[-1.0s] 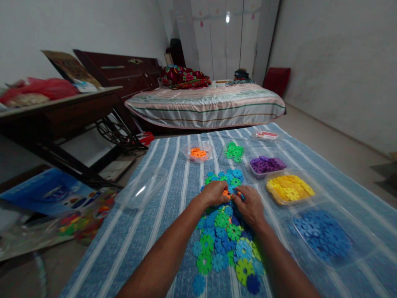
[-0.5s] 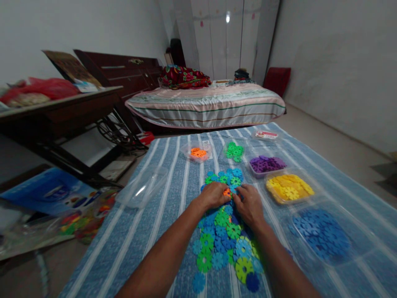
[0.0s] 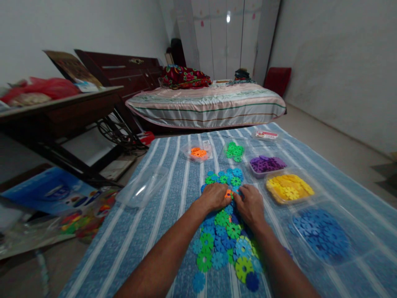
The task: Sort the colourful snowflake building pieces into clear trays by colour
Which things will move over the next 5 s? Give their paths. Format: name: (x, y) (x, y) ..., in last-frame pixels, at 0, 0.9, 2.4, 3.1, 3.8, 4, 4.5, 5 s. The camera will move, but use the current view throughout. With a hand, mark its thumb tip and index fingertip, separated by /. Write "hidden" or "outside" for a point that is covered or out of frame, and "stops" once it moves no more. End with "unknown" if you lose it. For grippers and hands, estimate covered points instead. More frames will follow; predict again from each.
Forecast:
orange snowflake piece: (229, 195) (227, 195) (227, 193) (228, 195) (229, 193) (227, 190) (222, 190) (215, 190)
left hand: (230, 198)/(226, 195) (230, 199)/(224, 201) (229, 196)/(224, 200) (230, 201)/(226, 196) (229, 196)/(225, 196) (227, 193)/(225, 196) (221, 193)/(219, 197) (214, 190)/(214, 196)

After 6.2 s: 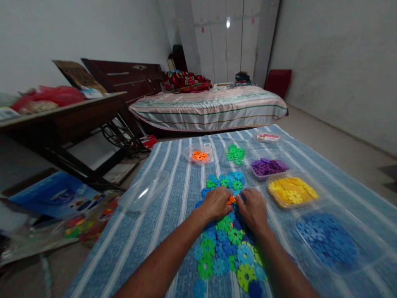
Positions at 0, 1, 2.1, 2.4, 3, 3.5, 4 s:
orange snowflake piece: (231, 200) (209, 175) hidden hidden hidden hidden hidden
orange snowflake piece: hidden (234, 198) (237, 196) (236, 199) (208, 155) hidden hidden
left hand: (230, 207)/(229, 203) (212, 167)/(212, 169) (237, 204)/(236, 197) (234, 199)/(232, 198) (206, 160)/(204, 159) (215, 184)/(214, 185) (234, 226)/(232, 222)

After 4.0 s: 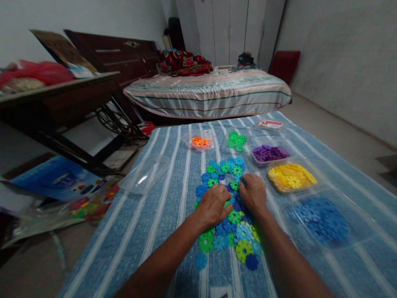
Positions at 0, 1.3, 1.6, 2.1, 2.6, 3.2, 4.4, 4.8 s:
orange snowflake piece: hidden (215, 184) (200, 138) hidden hidden hidden hidden hidden
left hand: (232, 208)/(230, 205) (215, 180)/(213, 184) (198, 142)/(198, 142) (211, 172)/(213, 171) (199, 188)/(202, 187) (199, 196)/(202, 195) stops
right hand: (242, 182)/(239, 181) (241, 182)/(238, 180) (240, 182)/(238, 181) (240, 182)/(238, 180) (240, 183)/(238, 180) (240, 182)/(236, 182) (250, 212)/(248, 205) (255, 222)/(252, 216)

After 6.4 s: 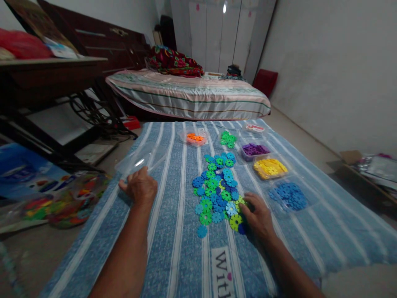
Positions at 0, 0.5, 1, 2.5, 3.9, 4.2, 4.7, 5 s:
clear rectangular plastic tray: (141, 164) (173, 164) stops
lime green snowflake piece: hidden hidden hidden hidden (178, 158) (191, 160) stops
left hand: (146, 177)/(149, 171) (174, 174)/(176, 171) (220, 193)/(222, 192) (228, 187)/(228, 189) (190, 161)/(192, 163) (235, 214)/(235, 216) (235, 225)/(236, 220) (238, 217)/(232, 219)
right hand: (241, 204)/(241, 201) (242, 204)/(241, 202) (248, 202)/(245, 205) (249, 195)/(245, 195) (256, 194)/(253, 195) stops

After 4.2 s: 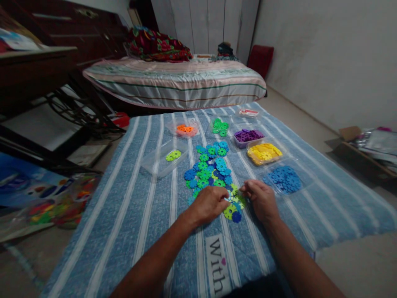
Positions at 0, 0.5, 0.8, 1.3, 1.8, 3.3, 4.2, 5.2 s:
lime green snowflake piece: (230, 211) (230, 210) (227, 210) (166, 159) stops
lime green snowflake piece: hidden hidden hidden hidden hidden (222, 190) (177, 153) (177, 153)
left hand: (227, 203)/(227, 206) (228, 214)/(229, 209) (229, 207)/(224, 209) (180, 156)/(180, 158) (232, 197)/(230, 191) (222, 185)/(219, 186) (222, 187)/(222, 187) (220, 196)/(223, 188)

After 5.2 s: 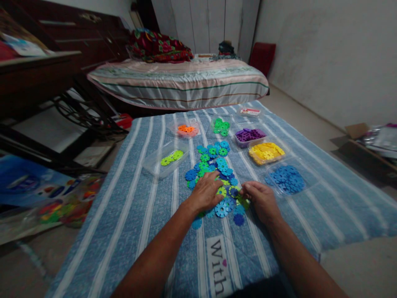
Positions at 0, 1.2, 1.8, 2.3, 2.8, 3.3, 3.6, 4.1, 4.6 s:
lime green snowflake piece: (221, 192) (179, 159) hidden hidden hidden hidden hidden hidden hidden
lime green snowflake piece: hidden hidden hidden (215, 171) (212, 171) (185, 164) (167, 159) stops
left hand: (221, 197)/(224, 188) (186, 157)/(187, 157) (216, 178)/(215, 165) (216, 177)/(217, 167) (214, 172)/(211, 175) (178, 148)/(176, 144) (213, 180)/(213, 177) (218, 188)/(217, 183) (232, 199)/(231, 189)

